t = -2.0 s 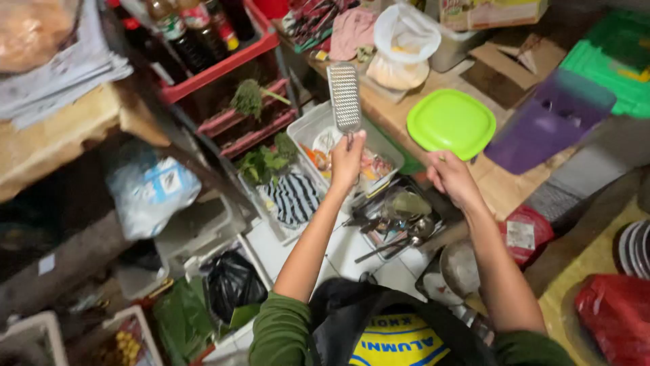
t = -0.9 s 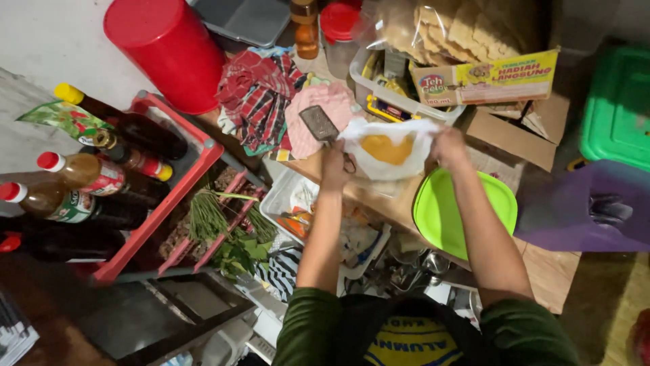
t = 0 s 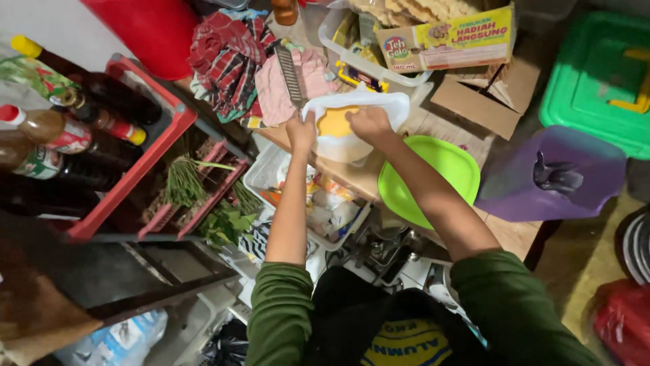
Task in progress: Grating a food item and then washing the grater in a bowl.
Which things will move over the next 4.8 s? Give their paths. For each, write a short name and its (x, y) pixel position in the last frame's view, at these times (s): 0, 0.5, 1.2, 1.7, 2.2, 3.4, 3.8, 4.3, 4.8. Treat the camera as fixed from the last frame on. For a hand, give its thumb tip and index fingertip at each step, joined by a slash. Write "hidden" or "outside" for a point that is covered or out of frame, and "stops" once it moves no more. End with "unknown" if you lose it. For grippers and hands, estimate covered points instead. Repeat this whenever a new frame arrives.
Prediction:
metal hand grater: (290, 78) (280, 69) (325, 111) (328, 106) stops
white plastic bag of yellow food: (347, 124) (333, 115) (312, 99) stops
small piece of food: hidden hidden (351, 93) (338, 94) (338, 104) hidden (340, 101) hidden hidden
left hand: (313, 111)/(304, 107) (300, 96)/(303, 100) (314, 141)/(326, 145) (326, 127)/(339, 131) (340, 126)/(350, 132) (345, 130)/(349, 133) (346, 136)/(348, 133) stops
right hand: (353, 118)/(351, 118) (390, 124)/(389, 115) (358, 81)/(349, 82) (334, 95)/(337, 81) (337, 104)/(337, 96) (336, 102)/(344, 100) (335, 98)/(342, 95) (334, 97)/(339, 94) (334, 109)/(336, 109)

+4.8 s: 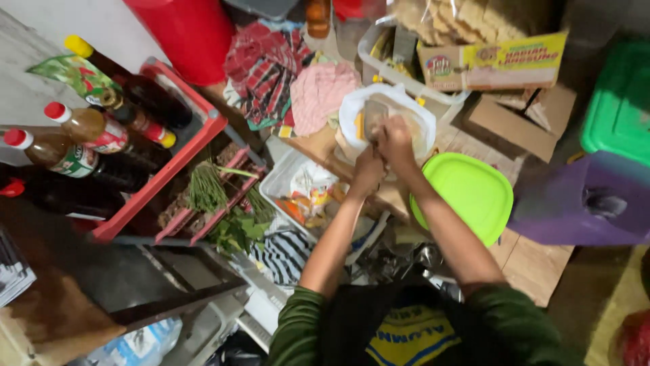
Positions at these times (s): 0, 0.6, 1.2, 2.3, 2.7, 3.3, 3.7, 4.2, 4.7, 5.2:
metal hand grater: (375, 121) (373, 123) (372, 122) (374, 125) (370, 125) (367, 128) (374, 123) (372, 117) (367, 108) (374, 103)
small piece of food: hidden (379, 118) (380, 130) (374, 130) (372, 130) (377, 125) (380, 122) hidden hidden hidden
left hand: (383, 152)/(385, 155) (376, 153)/(382, 160) (372, 153)/(377, 151) (372, 148)/(381, 157) (371, 154)/(376, 157) (372, 144)/(365, 156) (372, 144)/(382, 152) (378, 150)/(382, 152) (367, 142)/(372, 148) (370, 134)/(374, 143)
right hand: (378, 127)/(379, 127) (375, 115)/(381, 114) (377, 128)/(380, 127) (379, 111)/(384, 113) (371, 127)/(374, 127) (400, 136)/(400, 133) (380, 125)/(382, 115) (378, 122)/(382, 124) (373, 107)/(372, 113) (374, 116)/(373, 114)

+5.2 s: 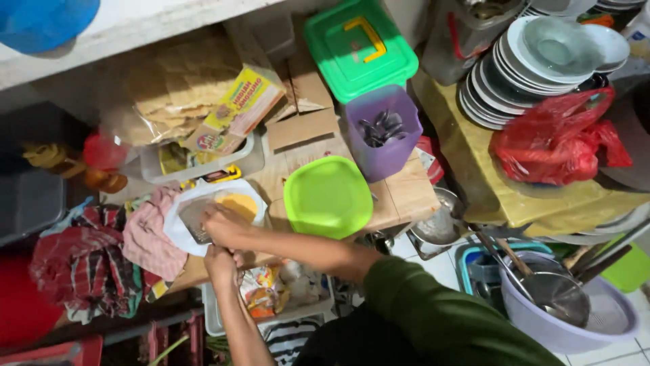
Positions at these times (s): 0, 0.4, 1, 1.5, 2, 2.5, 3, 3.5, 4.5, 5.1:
metal hand grater: (196, 220) (196, 220) (192, 222) (202, 216) (198, 225) (198, 223) (195, 228) (199, 230) (191, 229) (191, 233)
right hand: (209, 225)/(208, 224) (206, 227)/(205, 220) (207, 225)/(205, 218) (210, 218)/(211, 215) (198, 220)/(201, 219) (198, 217)/(198, 212) (194, 226)/(198, 223) (198, 223)/(202, 218) (200, 218)/(203, 216) (202, 229)/(205, 223)

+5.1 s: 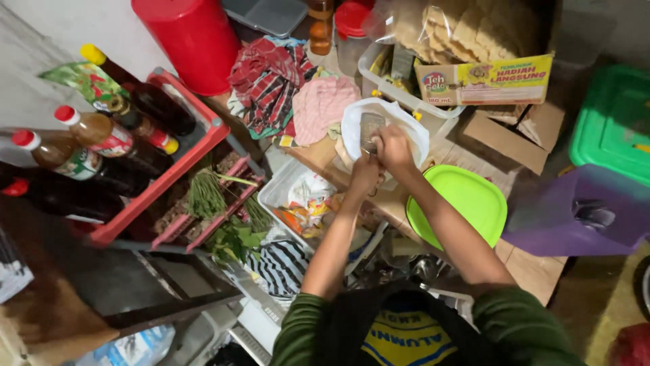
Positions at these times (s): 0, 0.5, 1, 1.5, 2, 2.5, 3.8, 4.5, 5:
metal hand grater: (371, 133) (375, 130) (374, 130) (376, 131) (377, 131) (382, 130) (399, 138) (380, 130) (381, 132)
small piece of food: (375, 140) (376, 139) (377, 137) (380, 135) (384, 123) (386, 128) hidden (392, 125) (387, 136)
left hand: (375, 157)/(384, 165) (382, 161)/(388, 167) (379, 158)/(386, 165) (381, 158)/(388, 164) (376, 159)/(385, 165) (382, 154)/(391, 159) (394, 160)/(396, 166) (381, 154)/(389, 160) (382, 156)/(390, 163)
right hand: (375, 137)/(380, 135) (378, 131)/(383, 130) (378, 134)/(383, 134) (380, 130)/(385, 130) (384, 125)/(383, 121) (390, 129)/(387, 119) (402, 139)/(404, 134) (393, 130)/(390, 121) (387, 135)/(388, 132)

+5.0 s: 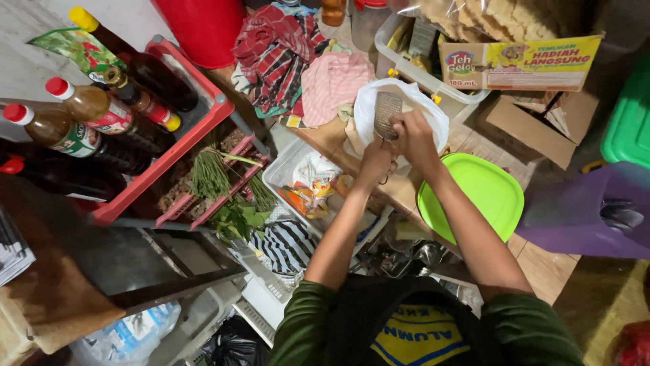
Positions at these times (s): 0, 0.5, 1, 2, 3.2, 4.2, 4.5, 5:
metal hand grater: (387, 117) (385, 120) (384, 119) (390, 122) (386, 123) (386, 113) (391, 126) (395, 129)
left hand: (387, 142)/(395, 150) (390, 147)/(393, 153) (390, 145)/(390, 145) (397, 153)/(399, 151) (388, 148)/(392, 154) (389, 142)/(395, 151) (390, 145)/(398, 159) (394, 154)/(399, 164)

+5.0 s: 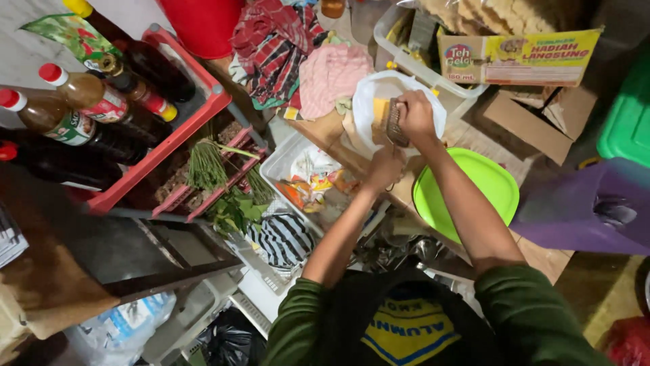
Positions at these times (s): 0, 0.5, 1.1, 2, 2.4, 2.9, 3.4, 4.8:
metal hand grater: (397, 122) (388, 113) (397, 115) (388, 104) stops
left hand: (396, 147)/(401, 157) (392, 141)/(396, 146) (396, 142)/(400, 148) (382, 127)/(389, 142) (391, 129)/(400, 137) (397, 135)/(389, 133) (401, 137)/(394, 132) (392, 136)/(386, 128)
right hand: (396, 104)/(398, 106) (391, 106)/(396, 104) (397, 107)/(402, 106) (396, 102)/(394, 94) (393, 98)/(391, 90) (393, 108)/(394, 103) (396, 107)/(396, 107) (389, 115)/(390, 112)

